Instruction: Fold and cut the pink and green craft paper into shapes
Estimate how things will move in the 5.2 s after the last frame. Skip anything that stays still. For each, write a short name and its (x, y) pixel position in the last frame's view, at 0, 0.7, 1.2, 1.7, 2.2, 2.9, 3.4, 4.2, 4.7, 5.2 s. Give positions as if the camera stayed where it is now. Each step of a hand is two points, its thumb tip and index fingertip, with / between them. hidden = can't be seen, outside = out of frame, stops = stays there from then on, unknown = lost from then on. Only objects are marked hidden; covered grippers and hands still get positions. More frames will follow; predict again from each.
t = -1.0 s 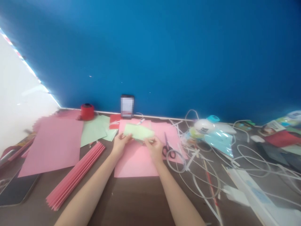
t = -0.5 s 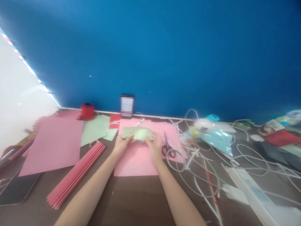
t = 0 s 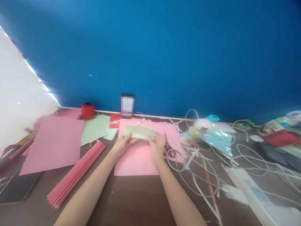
light green paper sheet: (140, 132) (138, 131) (143, 135) (148, 137) (148, 136) (146, 136) (147, 137) (148, 135) (149, 135) (149, 138)
left hand: (132, 132)/(133, 130) (135, 135)/(138, 135) (144, 143)/(144, 144) (140, 139)/(144, 141) (138, 139)/(138, 142) (137, 136)/(139, 138) (143, 140)/(141, 141) (133, 135)/(138, 135) (137, 137)/(139, 138) (143, 141)/(142, 138)
right hand: (148, 136)/(154, 132) (146, 137)/(149, 133) (144, 142)/(142, 141) (154, 141)/(148, 147) (160, 141)/(154, 146) (163, 142)/(158, 143) (163, 141)/(159, 141) (160, 141)/(159, 142) (161, 142)/(159, 140) (152, 143)/(151, 142)

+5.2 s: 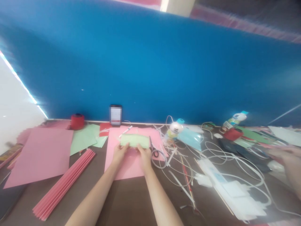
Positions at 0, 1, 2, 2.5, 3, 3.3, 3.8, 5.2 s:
left hand: (130, 144)/(129, 142) (126, 141)/(129, 141) (129, 143)/(129, 145) (132, 146)/(131, 148) (126, 142)/(126, 140) (129, 144)/(128, 140) (129, 144)/(130, 144) (119, 138)/(122, 136)
right hand: (138, 145)/(137, 145) (143, 143)/(141, 145) (134, 148)/(132, 146) (133, 150)/(130, 148) (139, 145)/(140, 141) stops

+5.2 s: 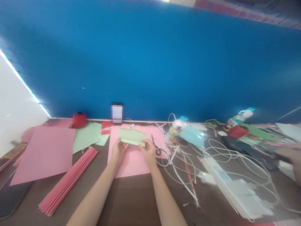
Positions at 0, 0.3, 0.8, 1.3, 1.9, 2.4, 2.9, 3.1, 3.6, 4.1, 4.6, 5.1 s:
light green paper sheet: (133, 136) (133, 136) (135, 136) (135, 137) (135, 138) (135, 137) (135, 140) (136, 141) (137, 140) (137, 138) (141, 138) (139, 140)
left hand: (121, 136)/(124, 135) (122, 137)/(124, 135) (126, 139)/(127, 138) (127, 139)/(128, 137) (127, 139)/(129, 139) (124, 136)/(130, 135) (134, 144)/(136, 146) (134, 143)/(137, 148) (129, 139)/(137, 143) (129, 140)/(132, 145) (121, 137)/(128, 135) (135, 145)/(133, 143)
right hand: (140, 145)/(141, 141) (137, 146)/(137, 144) (142, 142)/(141, 144) (142, 143)/(143, 142) (141, 143)/(143, 141) (142, 143)/(143, 142) (137, 144)/(136, 145) (137, 144)/(137, 150) (144, 142)/(141, 151) (147, 140)/(144, 149) (154, 141)/(148, 146) (153, 140)/(148, 144)

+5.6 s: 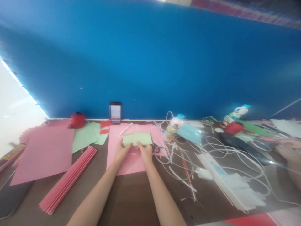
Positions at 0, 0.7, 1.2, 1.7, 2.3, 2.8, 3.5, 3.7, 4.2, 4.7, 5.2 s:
light green paper sheet: (137, 139) (137, 139) (134, 137) (129, 136) (129, 136) (137, 140) (138, 136) (136, 135) (136, 139) (137, 140) (136, 135)
left hand: (133, 143)/(130, 138) (134, 144)/(127, 138) (128, 141)/(122, 136) (126, 139)/(122, 139) (120, 135)/(121, 136) (129, 141)/(130, 142) (127, 139)/(129, 140) (127, 139)/(129, 138) (130, 140)/(133, 139) (132, 143)/(133, 140) (132, 144)/(132, 140)
right hand: (137, 141)/(138, 145) (138, 143)/(139, 140) (143, 142)/(145, 140) (139, 144)/(140, 142) (141, 143)/(141, 142) (147, 139)/(146, 136) (156, 137)/(149, 139) (153, 137)/(148, 138) (139, 140)/(142, 141) stops

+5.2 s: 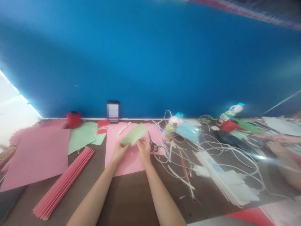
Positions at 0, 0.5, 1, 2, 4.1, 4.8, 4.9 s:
light green paper sheet: (134, 134) (133, 136) (132, 136) (133, 146) (134, 154) stops
left hand: (131, 143)/(130, 140) (131, 142)/(131, 140) (130, 142)/(130, 139) (125, 139)/(126, 136) (130, 142)/(125, 133) (128, 141)/(126, 137) (128, 141)/(125, 136)

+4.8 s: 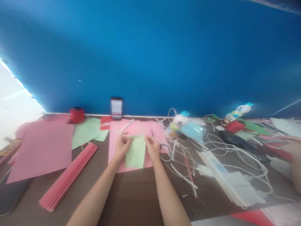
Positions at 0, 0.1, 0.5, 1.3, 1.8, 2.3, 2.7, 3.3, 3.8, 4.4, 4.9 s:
light green paper sheet: (136, 151) (136, 150) (132, 141) (130, 136) (131, 133) (134, 133) (135, 141) (137, 135) (140, 134) (142, 132) (141, 131)
dark-handled scissors: (154, 139) (154, 139) (155, 140) (153, 134) (155, 136) (149, 138) (151, 136) (153, 137) (145, 136) (151, 134) (151, 134)
left hand: (132, 139)/(129, 134) (132, 139)/(129, 133) (123, 136)/(120, 134) (123, 137)/(119, 129) (126, 136)/(120, 128) (129, 137)/(124, 128) (122, 135)/(123, 131) (124, 135)/(123, 131) (129, 137)/(127, 136) (133, 142)/(131, 137) (134, 144)/(136, 141)
right hand: (145, 137)/(145, 137) (147, 137)/(145, 137) (156, 140)/(157, 141) (154, 138)/(155, 136) (151, 136)/(153, 137) (144, 139)/(150, 137) (147, 141)/(150, 135) (149, 135)/(153, 134) (143, 141)/(148, 135) (149, 139)/(154, 133) (150, 138)/(156, 133)

